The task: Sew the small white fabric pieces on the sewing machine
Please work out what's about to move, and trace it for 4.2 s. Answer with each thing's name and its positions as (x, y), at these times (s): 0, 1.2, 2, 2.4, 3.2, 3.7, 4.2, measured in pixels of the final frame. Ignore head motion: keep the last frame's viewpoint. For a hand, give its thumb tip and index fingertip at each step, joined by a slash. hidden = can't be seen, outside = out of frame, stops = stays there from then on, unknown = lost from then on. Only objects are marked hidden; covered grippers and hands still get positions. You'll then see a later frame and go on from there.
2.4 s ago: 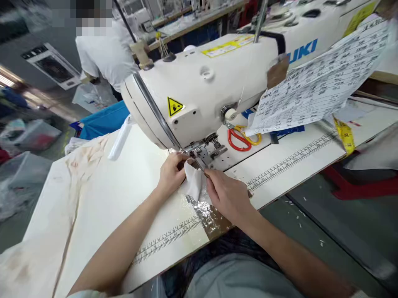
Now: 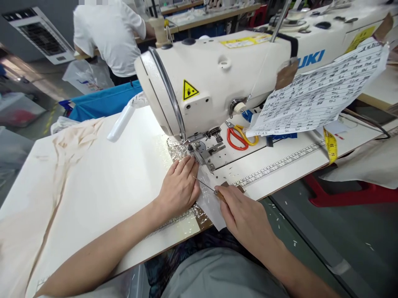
wooden-handled awl: (218, 195) (210, 186) (232, 189) (232, 189) (223, 183) hidden hidden
small white fabric piece: (210, 196) (199, 184) (200, 174) (189, 164) (174, 148) (172, 144) (172, 141)
left hand: (198, 179)/(199, 163) (193, 171)/(195, 160) (198, 179)/(199, 164) (200, 181)/(200, 164) (197, 173)/(195, 159) (192, 171)/(194, 159) (189, 167)/(192, 156)
right hand: (224, 196)/(215, 189) (213, 189)/(206, 185) (229, 191)/(223, 186) (228, 191)/(223, 187) (221, 188)/(216, 175) (199, 182)/(195, 176) (200, 180)/(195, 170)

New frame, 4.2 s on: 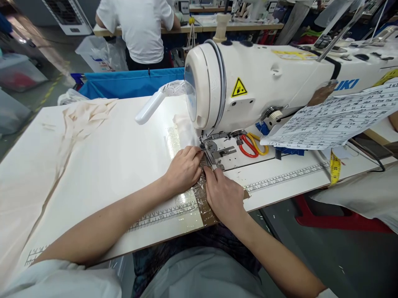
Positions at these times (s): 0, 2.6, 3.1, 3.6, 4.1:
wooden-handled awl: hidden (306, 291) (277, 261) (291, 269) (283, 264)
small white fabric piece: hidden (227, 242) (209, 213) (219, 202) (219, 202)
left hand: (201, 163)/(204, 153) (180, 204)/(203, 205) (193, 190)/(193, 166) (209, 183)/(203, 159) (210, 179)/(206, 156)
right hand: (210, 178)/(206, 168) outside/(278, 291) (264, 264)/(254, 260) (280, 270)/(267, 263) (276, 261)/(265, 258)

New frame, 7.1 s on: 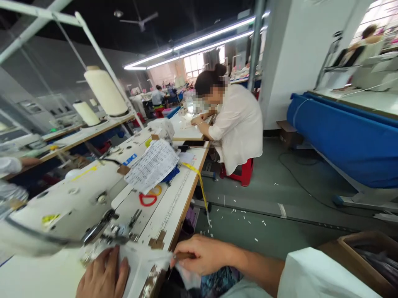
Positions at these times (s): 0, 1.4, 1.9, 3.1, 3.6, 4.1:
wooden-handled awl: (183, 256) (166, 248) (156, 248) hidden hidden (136, 250)
small white fabric piece: (142, 264) (136, 250) (134, 248) hidden hidden (129, 250)
right hand: (187, 261)/(173, 265) (168, 254)/(155, 256) (154, 254)/(148, 257) (150, 274)/(146, 266) unknown

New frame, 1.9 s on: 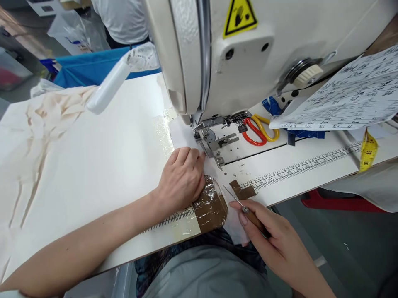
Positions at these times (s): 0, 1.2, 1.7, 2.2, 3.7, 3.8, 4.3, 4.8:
wooden-handled awl: (248, 213) hidden hidden (238, 201) (214, 161) (214, 162) (214, 160) (211, 158)
small white fabric piece: (218, 178) hidden hidden (231, 192) (198, 155) stops
right hand: (243, 217)/(229, 205) (215, 211)/(216, 202) unknown

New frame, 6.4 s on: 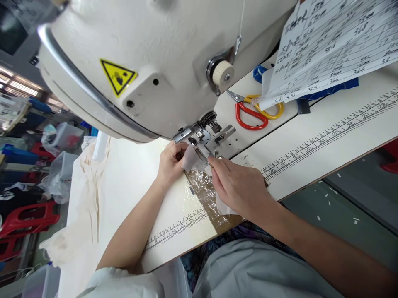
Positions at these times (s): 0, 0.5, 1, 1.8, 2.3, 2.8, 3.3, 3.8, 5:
wooden-handled awl: hidden hidden hidden (259, 225) (259, 234) (253, 217) (255, 214) (240, 199) (213, 188)
small white fabric piece: (194, 161) (196, 160) (196, 162) (235, 201) (239, 216) (233, 222) (230, 211) (224, 209) (207, 197)
left hand: (191, 150)/(190, 152) (193, 151)/(190, 152) (196, 150)/(188, 154) (190, 164)/(201, 155) (192, 173)/(200, 155) (192, 170)/(199, 155) (190, 166)/(198, 155) (189, 165)/(198, 154) (191, 166)/(196, 152)
right hand: (215, 169)/(210, 161) (216, 168)/(209, 159) (217, 168)/(212, 161) (257, 230)/(245, 225) (253, 238)/(243, 230) (244, 229)/(237, 220) (247, 220)/(240, 210) (233, 203)/(226, 198) (213, 192)/(202, 186)

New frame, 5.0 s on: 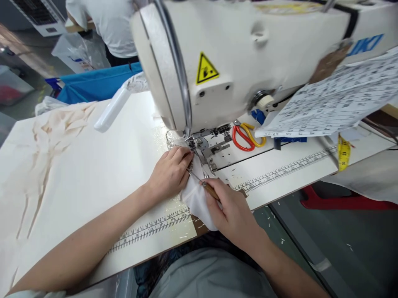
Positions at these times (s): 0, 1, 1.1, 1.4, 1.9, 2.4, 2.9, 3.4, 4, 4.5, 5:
wooden-handled awl: (209, 189) (209, 171) (209, 171) (209, 171) (208, 171) (207, 171) (207, 170) (208, 170) (205, 168) hidden hidden
small white fabric piece: (199, 197) (193, 179) stops
left hand: (187, 166)/(195, 155) (193, 151)/(192, 154) (193, 151)/(193, 153) (193, 151)/(192, 154) (194, 150)/(191, 154) (194, 150)/(190, 154) (193, 151)/(190, 154) (194, 151)/(189, 154) (194, 152)/(191, 153) (192, 151)/(186, 153) (188, 151)/(191, 153)
right hand: (209, 193)/(199, 186) (211, 175)/(207, 167) (211, 175)/(207, 167) (210, 173)/(207, 167) (211, 174)/(207, 167) (211, 174)/(207, 168) (211, 173)/(206, 168) (211, 174)/(206, 166) (209, 174)/(205, 167) (210, 174)/(206, 168) (210, 172)/(206, 164)

